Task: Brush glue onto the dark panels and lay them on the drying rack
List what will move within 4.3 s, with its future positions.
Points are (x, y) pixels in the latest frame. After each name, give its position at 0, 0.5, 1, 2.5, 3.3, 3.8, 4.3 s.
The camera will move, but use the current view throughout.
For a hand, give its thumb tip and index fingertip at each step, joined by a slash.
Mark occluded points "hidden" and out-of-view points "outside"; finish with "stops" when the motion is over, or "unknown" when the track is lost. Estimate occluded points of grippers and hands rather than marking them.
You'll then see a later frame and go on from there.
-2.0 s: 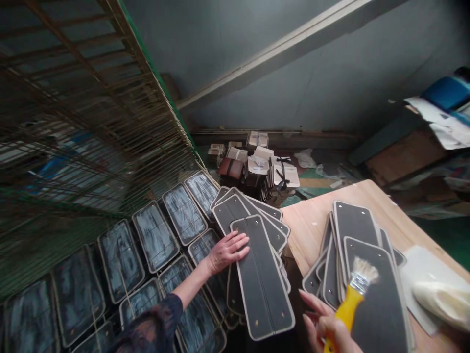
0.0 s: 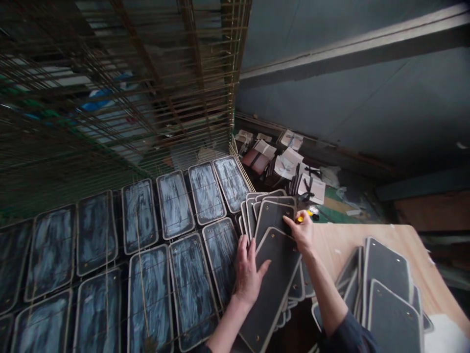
yellow-handled glue brush: (305, 217) (304, 217) (301, 219) (347, 267) outside outside outside
fanned stack of dark panels: (273, 257) (273, 256) (267, 261) (268, 275) stops
dark panel with pale border: (269, 288) (266, 294) (246, 246) (279, 264) (281, 271) stops
dark panel with pale border: (272, 220) (271, 224) (272, 253) hidden hidden hidden hidden
left hand: (265, 259)/(255, 239) (251, 289)/(245, 290) (236, 247)/(236, 241) (262, 271)/(252, 249) (276, 321)/(254, 311) (284, 326)/(259, 320) (280, 320)/(259, 320)
right hand: (285, 215)/(296, 220) (285, 218)/(296, 223) (284, 219)/(295, 222) (327, 282)/(321, 262) outside outside outside

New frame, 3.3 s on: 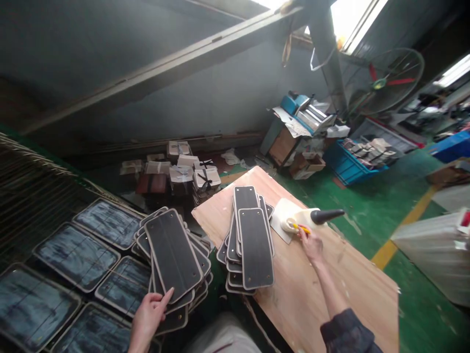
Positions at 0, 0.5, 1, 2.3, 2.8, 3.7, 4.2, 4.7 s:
yellow-handled glue brush: (298, 227) (297, 226) (300, 231) (304, 236) (292, 234) (154, 226) (167, 301) (141, 231)
dark panel with pale border: (173, 255) (175, 254) (175, 255) (174, 255) (171, 256) (165, 257) stops
left hand: (174, 289)/(164, 301) (178, 287)/(168, 302) (178, 286)/(169, 302) (175, 289)/(167, 302) (172, 291)/(165, 303) (161, 292)/(156, 303) stops
right hand: (300, 229)/(299, 227) (296, 228)/(294, 226) (305, 236)/(303, 232) (312, 242)/(312, 245) (293, 238)/(297, 237) (160, 232)/(154, 230) (174, 299)/(166, 303) (145, 235)/(141, 234)

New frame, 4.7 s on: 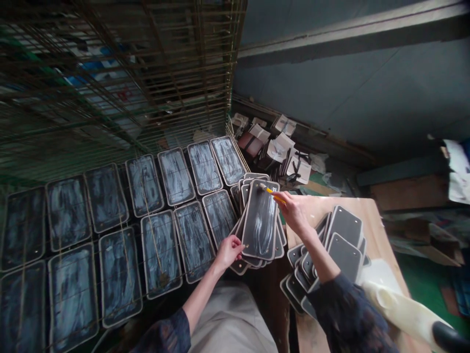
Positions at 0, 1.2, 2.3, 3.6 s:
yellow-handled glue brush: (273, 194) (273, 190) (258, 261) (282, 196)
right hand: (276, 200)/(270, 195) (278, 199)/(272, 194) (263, 273)/(255, 264) (284, 203)/(280, 196)

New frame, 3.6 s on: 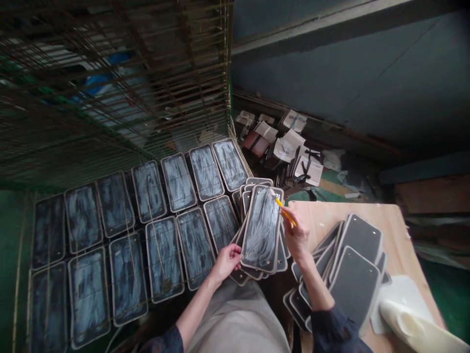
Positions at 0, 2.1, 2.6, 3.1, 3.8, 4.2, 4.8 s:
yellow-handled glue brush: (283, 208) hidden hidden (271, 242) (283, 221) (275, 238) (263, 241)
dark panel with pale border: (263, 227) (55, 212) (37, 230) (41, 231) stops
dark panel with pale border: hidden hidden hidden (247, 232) (256, 232) stops
left hand: (246, 254)/(242, 252) outside outside (41, 262)/(49, 266) (236, 253)/(230, 256) stops

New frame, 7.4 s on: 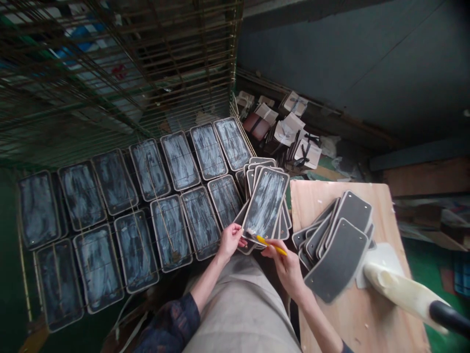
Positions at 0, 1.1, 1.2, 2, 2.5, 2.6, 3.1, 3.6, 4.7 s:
yellow-handled glue brush: (264, 241) (282, 241) (280, 248) (271, 214) (288, 203) (283, 217) (279, 193) (280, 176) (294, 207)
right hand: (270, 249)/(265, 244) (287, 248)/(283, 242) (285, 256)/(281, 250) (279, 213)/(275, 212) (293, 210)/(289, 206) (288, 226)/(284, 221) (287, 200)/(283, 197) (290, 176)/(282, 176) (297, 214)/(294, 207)

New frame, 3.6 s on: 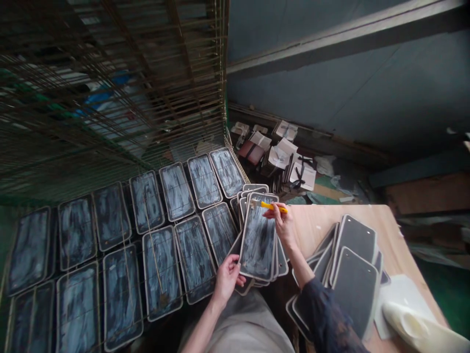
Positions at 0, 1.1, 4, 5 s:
yellow-handled glue brush: (269, 206) (284, 240) (292, 250) outside
dark panel with pale border: hidden hidden (255, 238) (267, 240)
right hand: (277, 206)/(272, 205) (287, 248)/(284, 240) (279, 273)/(273, 257) outside

